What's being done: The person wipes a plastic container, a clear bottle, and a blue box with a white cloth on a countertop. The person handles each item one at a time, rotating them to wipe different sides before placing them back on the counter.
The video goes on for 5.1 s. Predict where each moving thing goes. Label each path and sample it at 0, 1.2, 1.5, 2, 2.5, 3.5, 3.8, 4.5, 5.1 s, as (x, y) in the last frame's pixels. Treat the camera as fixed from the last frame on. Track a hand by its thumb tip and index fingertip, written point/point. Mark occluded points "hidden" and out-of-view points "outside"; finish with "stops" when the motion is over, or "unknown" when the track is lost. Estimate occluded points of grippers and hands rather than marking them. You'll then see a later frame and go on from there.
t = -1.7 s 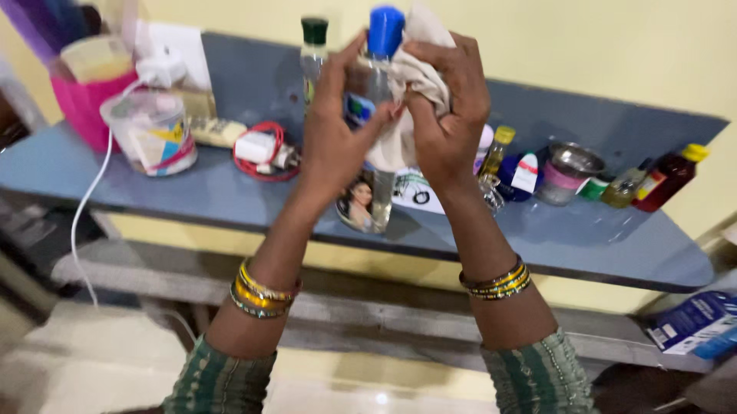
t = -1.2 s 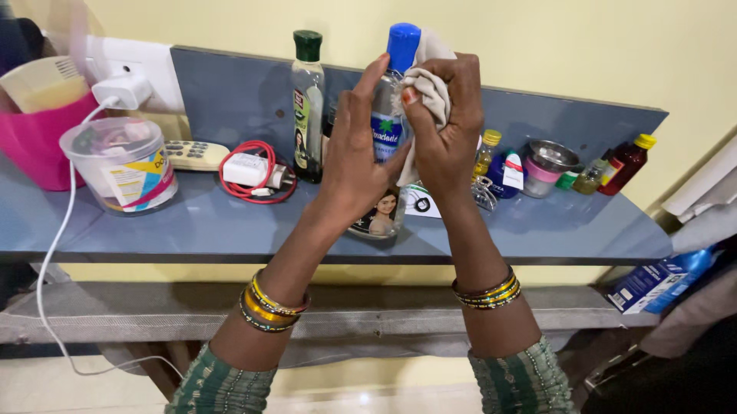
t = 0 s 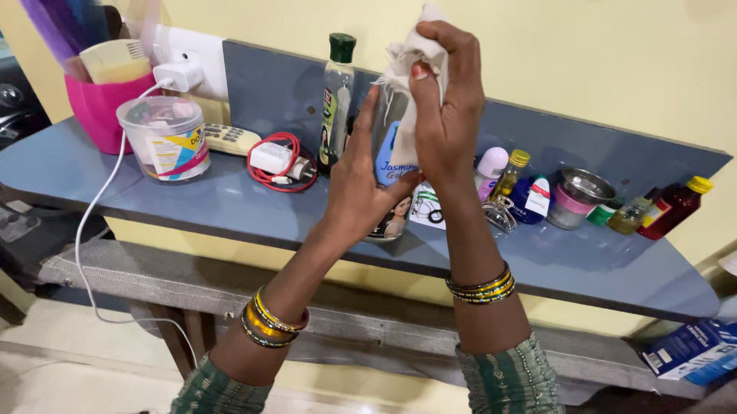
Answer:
clear oil bottle with blue cap: (389, 147) (395, 143) (395, 143) (392, 136) (390, 142) (389, 146) (388, 136) (391, 153) (379, 132)
white cloth: (411, 71) (396, 35) (427, 56) (410, 144) (377, 211) (279, 69) (410, 33) (412, 67) (354, 201)
left hand: (427, 176)/(369, 87) (408, 105)/(386, 60) (420, 105)/(367, 43) (403, 107)/(375, 56) (411, 114)/(375, 61) (295, 117)/(289, 80) (412, 41)/(399, 32) (434, 76)/(415, 48) (371, 214)/(332, 163)
right hand: (425, 70)/(425, 36) (405, 32)/outside (430, 66)/(434, 34) (392, 164)/(433, 121) (352, 225)/(396, 193) (450, 143)/(482, 94) (420, 51)/(427, 8) (434, 93)/(470, 49) (399, 67)/(388, 64)

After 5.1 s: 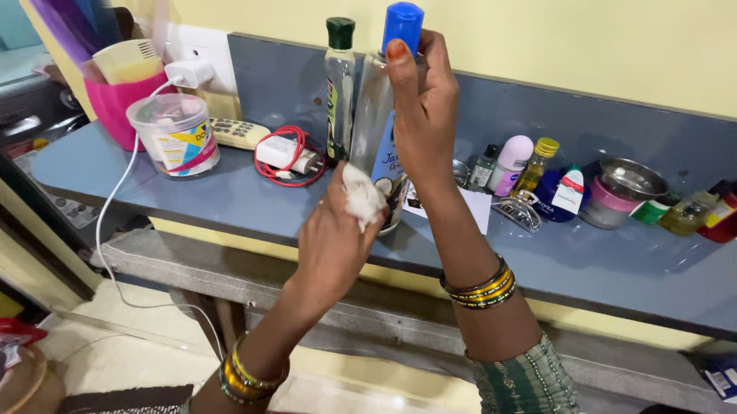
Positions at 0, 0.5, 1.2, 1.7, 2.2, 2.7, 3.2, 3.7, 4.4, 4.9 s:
clear oil bottle with blue cap: (382, 124) (374, 124) (379, 122) (378, 123) (382, 138) (386, 144) (378, 130) (354, 142) (354, 155) (352, 140)
white cloth: (364, 198) (331, 183) (375, 186) (376, 205) (384, 28) (392, 59) (364, 217) (347, 106) (360, 79) (312, 45)
left hand: (382, 211)/(340, 159) (348, 209)/(316, 141) (384, 215)/(375, 157) (397, 237)/(370, 177) (407, 58)/outside (403, 54)/(377, 23) (386, 228)/(338, 177) (389, 132)/(327, 66) (358, 69)/(348, 41) (327, 35)/(328, 36)
right hand: (399, 51)/(392, 49) (373, 72)/(396, 24) (368, 84)/(392, 55) (373, 94)/(382, 61) (452, 88)/(419, 68) (418, 92)/(424, 59) (389, 103)/(368, 85) (369, 120)/(354, 92) (383, 104)/(361, 87) (381, 103)/(348, 91)

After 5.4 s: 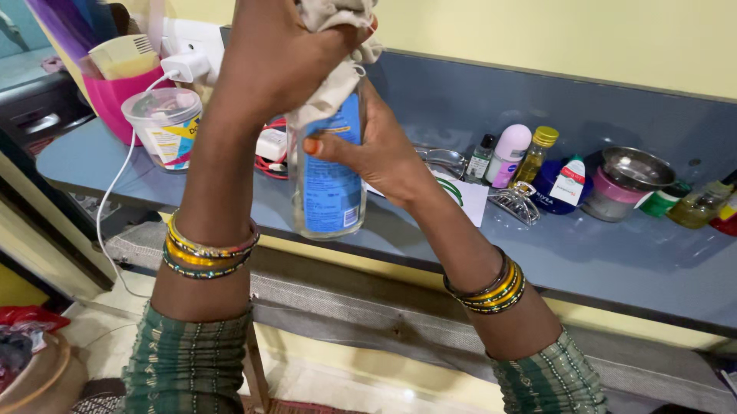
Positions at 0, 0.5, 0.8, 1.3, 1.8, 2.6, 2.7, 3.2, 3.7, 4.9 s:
clear oil bottle with blue cap: (332, 132) (331, 134) (331, 118) (327, 119) (329, 114) (330, 114) (331, 117) (334, 112) (306, 117) (336, 119)
white cloth: (336, 46) (341, 49) (293, 120) (286, 220) (324, 199) (321, 195) (321, 198) (310, 183) (371, 246) (368, 87)
left hand: (361, 31)/(348, 18) (344, 47)/(351, 1) (314, 142)/(296, 86) (308, 238)/(283, 192) (342, 210)/(275, 145) (353, 206)/(288, 137) (347, 211)/(289, 143) (324, 187)/(272, 130) (416, 251)/(344, 179) (358, 122)/(305, 24)
right hand: (312, 142)/(326, 75) (314, 147)/(325, 76) (314, 139)/(327, 79) (308, 137)/(326, 78) (311, 136)/(331, 77) (319, 136)/(335, 82) (320, 136)/(334, 83) (375, 92)/(330, 93) (378, 280)/(359, 194) (348, 94)/(384, 26)

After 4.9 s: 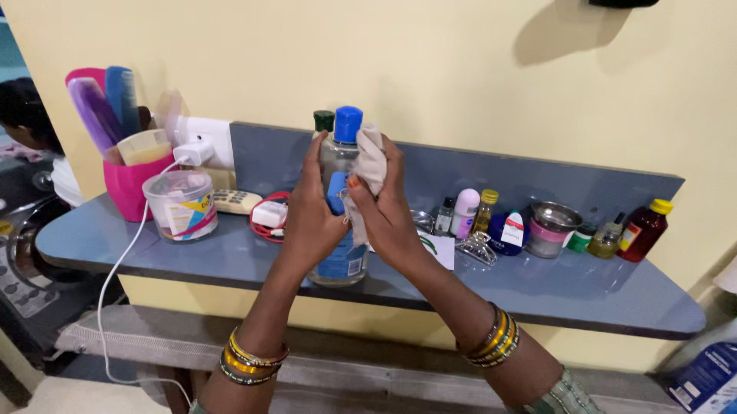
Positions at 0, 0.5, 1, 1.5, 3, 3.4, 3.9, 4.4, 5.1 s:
white cloth: (367, 173) (358, 258) (369, 261) (385, 278) (429, 286) (531, 317) (544, 316) (530, 326) outside
left hand: (357, 197)/(319, 131) (365, 211)/(319, 144) (367, 220)/(320, 149) (357, 219)/(314, 154) (417, 322)/(415, 277) (520, 383)/(501, 302) (557, 348)/(543, 298) (545, 363)/(530, 309) outside/(634, 383)
right hand: (354, 178)/(377, 133) (360, 287)/(368, 238) (359, 284)/(391, 225) (379, 281)/(394, 251) (443, 341)/(437, 266) (510, 333)/(530, 307) (521, 337)/(532, 309) (517, 346)/(515, 325) outside/(669, 413)

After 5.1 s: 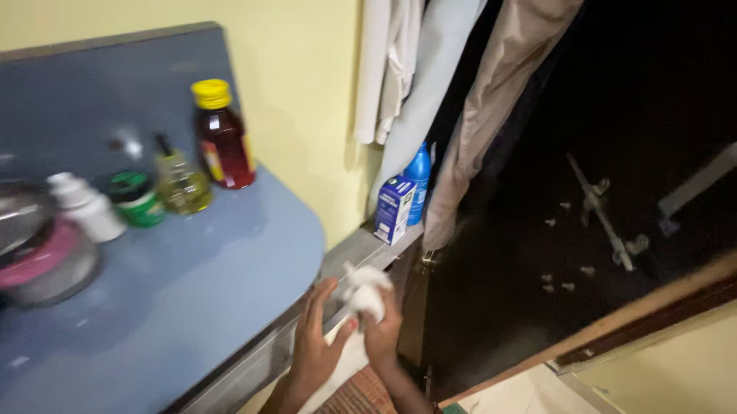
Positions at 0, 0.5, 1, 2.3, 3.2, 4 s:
white cloth: (366, 290) (400, 225) (416, 249) (99, 267) outside outside
blue Herbal Urinorm box: (394, 209) (394, 189) (414, 217) outside outside outside
left hand: (351, 321)/(331, 284) (373, 199)/(373, 194) (418, 246)/(392, 212) outside outside outside
right hand: (361, 299)/(371, 279) (405, 219)/(411, 210) (414, 252)/(422, 239) (87, 254)/(102, 171) outside unknown

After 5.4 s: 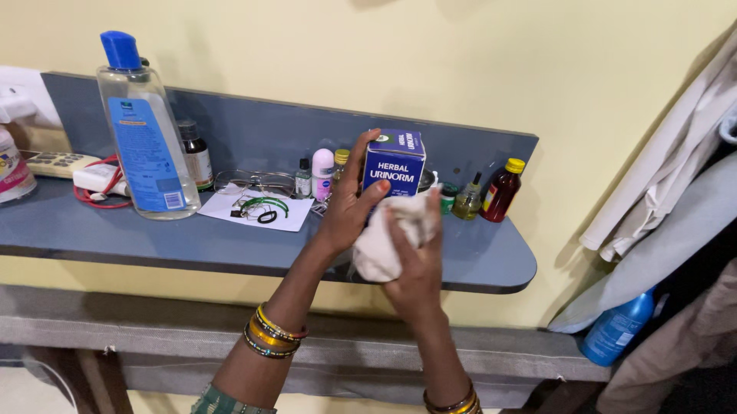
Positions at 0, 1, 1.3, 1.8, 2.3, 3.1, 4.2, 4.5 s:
white cloth: (391, 236) (438, 269) (435, 268) (433, 266) (393, 165) (399, 262) (405, 146) (404, 149)
blue Herbal Urinorm box: (390, 190) (387, 197) (388, 197) (392, 195) (374, 198) (385, 191) (377, 204) (378, 207)
left hand: (386, 182)/(375, 133) (380, 190)/(366, 132) (382, 188)/(367, 131) (404, 209)/(370, 136) (350, 163)/(357, 142) (399, 192)/(356, 125) (394, 203)/(365, 138) (378, 182)/(371, 136)
right hand: (366, 256)/(395, 210) (422, 289)/(438, 264) (418, 291)/(434, 264) (423, 283)/(438, 260) (375, 195)/(382, 153) (396, 270)/(397, 242) (390, 163)/(395, 142) (394, 168)/(395, 140)

